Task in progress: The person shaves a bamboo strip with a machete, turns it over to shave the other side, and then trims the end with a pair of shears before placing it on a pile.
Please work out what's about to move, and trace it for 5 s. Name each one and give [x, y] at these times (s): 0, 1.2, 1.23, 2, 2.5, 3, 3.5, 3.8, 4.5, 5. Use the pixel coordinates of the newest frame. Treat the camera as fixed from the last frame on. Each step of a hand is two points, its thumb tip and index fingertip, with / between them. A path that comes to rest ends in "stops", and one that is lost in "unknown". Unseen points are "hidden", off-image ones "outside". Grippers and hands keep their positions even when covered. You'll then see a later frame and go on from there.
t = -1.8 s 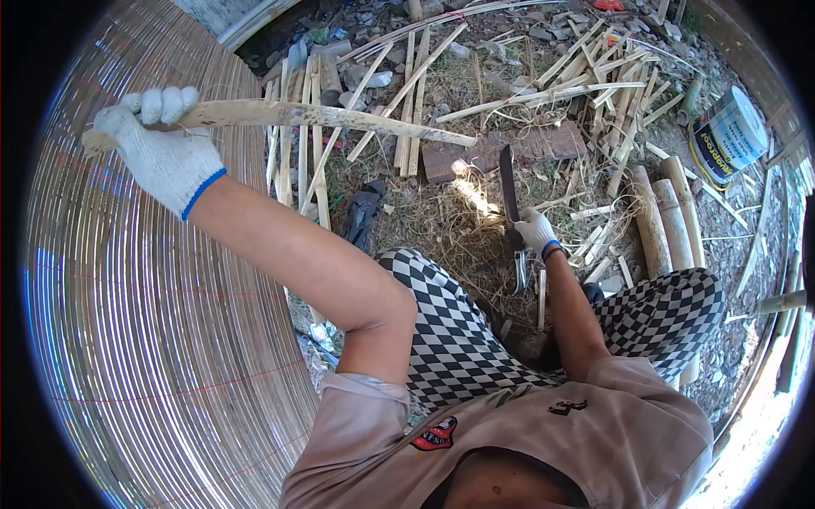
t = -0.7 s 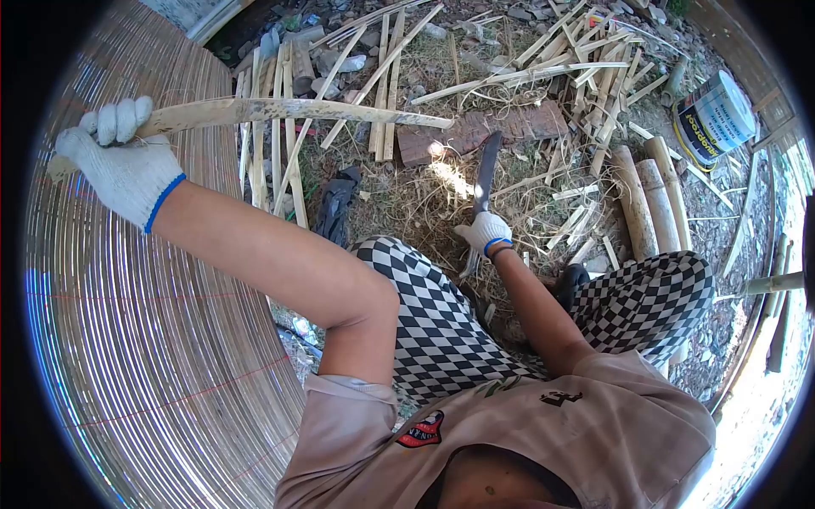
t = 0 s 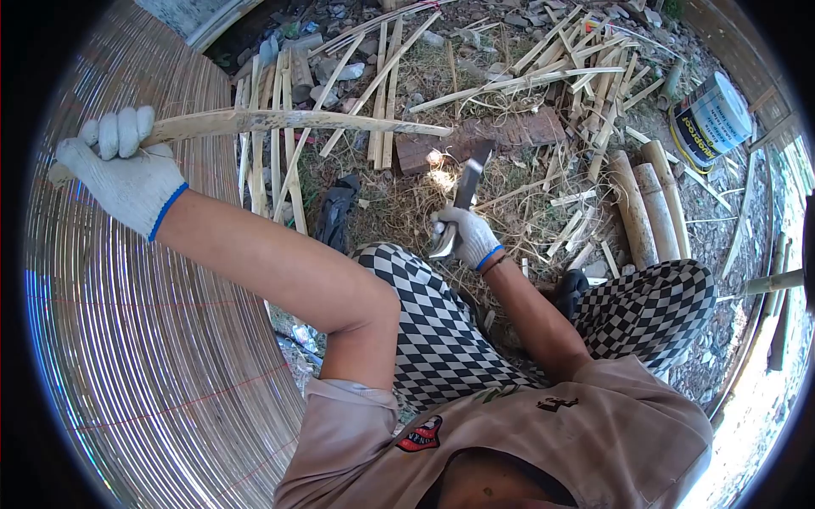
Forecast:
long bamboo strip: [242, 121] [244, 128] [241, 128] [260, 90] [272, 96] [276, 106] [276, 117] [286, 108] [307, 129] [289, 108]
dark-bladed machete: [467, 186] [464, 143] [464, 141] [357, 81] [355, 89] [325, 99] [341, 105] [352, 107] [327, 110] [404, 99]
left hand: [69, 136]/[103, 156] [68, 151]/[98, 174] [66, 153]/[99, 172] unknown
right hand: [442, 215]/[444, 212] [465, 172]/[468, 172] [467, 174]/[470, 174] [393, 164]/[402, 135] [408, 148]/[418, 134] [390, 169]/[397, 147] [393, 184]/[402, 168] [397, 183]/[402, 166] [380, 164]/[391, 158] [442, 156]/[449, 154]

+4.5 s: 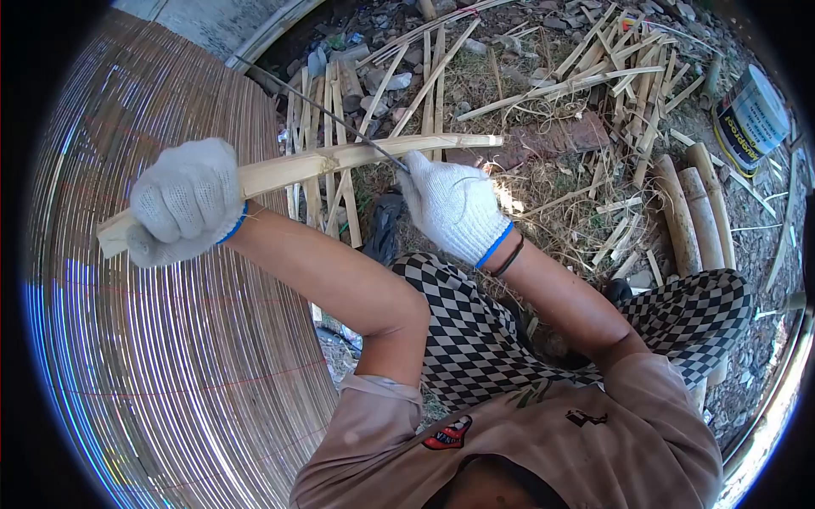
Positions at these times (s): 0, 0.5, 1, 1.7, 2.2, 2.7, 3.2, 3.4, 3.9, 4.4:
long bamboo strip: [329, 159] [318, 138] [339, 128] [335, 118] [335, 122] [338, 120] [327, 119] [320, 120] [306, 116] [297, 123]
dark-bladed machete: [357, 134] [425, 117] [430, 85] [449, 62] [429, 88] [481, 106] [487, 112] [504, 115] [515, 136] [525, 141]
left hand: [127, 259]/[173, 240] [106, 227]/[155, 197] [93, 216]/[151, 189] [88, 205]/[151, 172] [91, 208]/[152, 178] [84, 197]/[148, 171] [80, 191]/[143, 168] [75, 188]/[139, 163] [80, 164]/[144, 148] [90, 171]/[149, 153]
right hand: [406, 180]/[417, 173] [467, 169]/[476, 167] [430, 160]/[444, 157] [420, 143]/[435, 140] [437, 161]/[450, 160] [474, 147]/[484, 154] [491, 162]/[499, 163] [499, 159]/[507, 164] [510, 165]/[515, 166] [529, 178]/[534, 180]

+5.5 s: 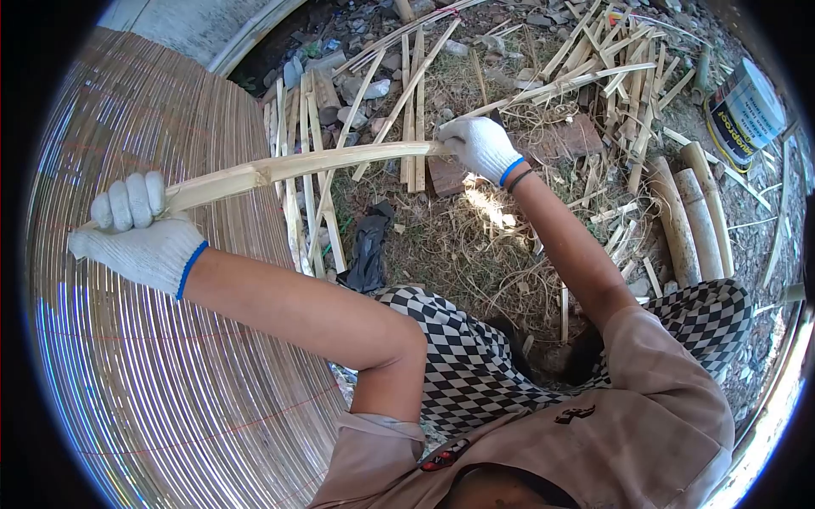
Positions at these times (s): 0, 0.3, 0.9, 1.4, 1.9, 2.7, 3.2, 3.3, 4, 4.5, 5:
long bamboo strip: [264, 172] [260, 172] [260, 177] [260, 173] [253, 151] [243, 170] [591, 33] [612, 34] [370, 48] [313, 62] [295, 73]
dark-bladed machete: [520, 191] [520, 191] [520, 191] [520, 191] [520, 191] [520, 191] [520, 191] [520, 191] [520, 191] [517, 174] [499, 132]
left hand: [68, 249]/[118, 230] [70, 240]/[117, 235] [82, 235]/[115, 210] [91, 203]/[111, 180] [108, 156]/[113, 139] [90, 260]/[84, 237] [375, 142]/[366, 155] [387, 32]/[383, 26] unknown
right hand: [450, 141]/[446, 138] [444, 128]/[438, 129] [389, 183]/[408, 151] [383, 235]/[387, 228] [368, 157]/[372, 99] [467, 122]/[422, 140] [601, 32]/[583, 25] [601, 31]/[585, 23] [543, 171]/[560, 155] [525, 222]/[539, 212] [531, 178]/[540, 173]

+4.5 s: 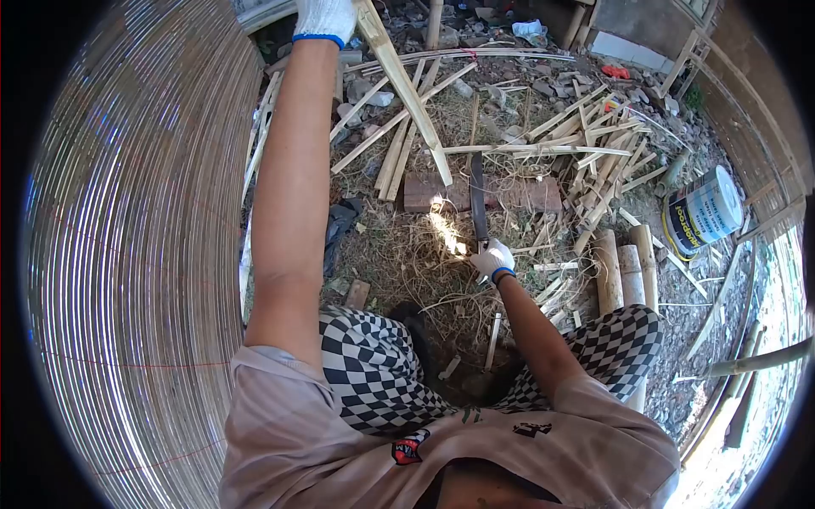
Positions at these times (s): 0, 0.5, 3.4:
dark-bladed machete: [479, 211] [480, 168] hidden
right hand: [474, 255]/[489, 250] [494, 214]/[503, 212] unknown

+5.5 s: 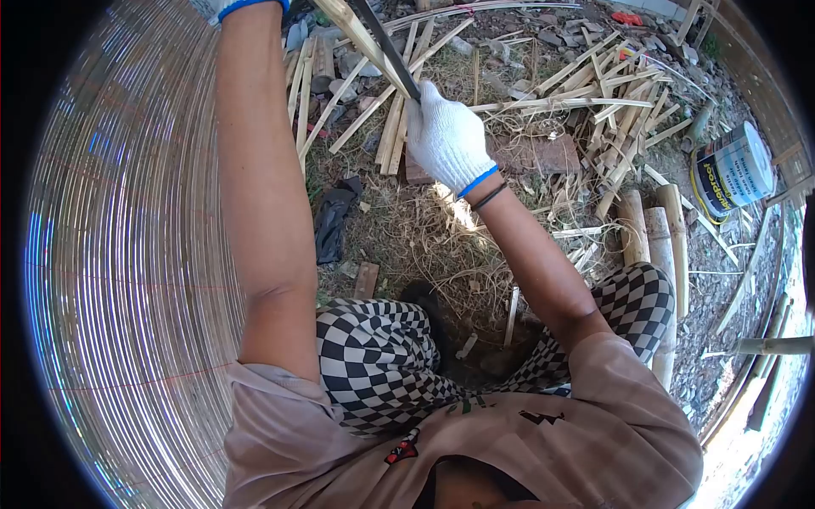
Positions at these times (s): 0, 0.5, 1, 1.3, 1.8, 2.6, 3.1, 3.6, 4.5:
long bamboo strip: hidden hidden [335, 22] [304, 39] [326, 29] [321, 27] [334, 13] [350, 19] [356, 33]
dark-bladed machete: hidden hidden [422, 108] [388, 93] [394, 80] [454, 157] [462, 162] [388, 52] [412, 98]

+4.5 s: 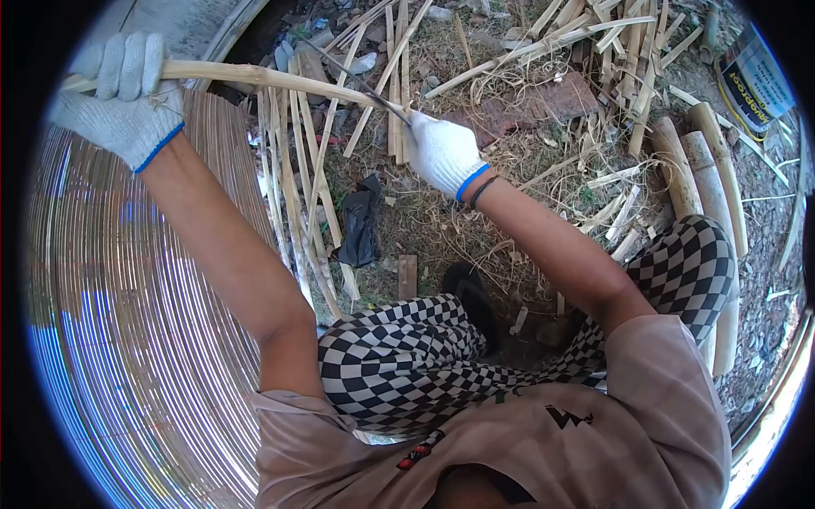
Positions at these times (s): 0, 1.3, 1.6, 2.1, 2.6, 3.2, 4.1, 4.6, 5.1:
long bamboo strip: [259, 75] [259, 73] [242, 74] [230, 80] [227, 93] [229, 96] [234, 80] [239, 57] [246, 63]
dark-bladed machete: [372, 93] [456, 137] [388, 91] [427, 107] [400, 110] [405, 113] [466, 142] [453, 117] [403, 87]
right hand: [408, 136]/[416, 131] [458, 161]/[463, 156] [420, 143]/[427, 140] [440, 149]/[447, 150] [419, 147]/[428, 154] [421, 152]/[429, 158] [469, 170]/[476, 170] [461, 143]/[464, 143] [416, 119]/[428, 121]

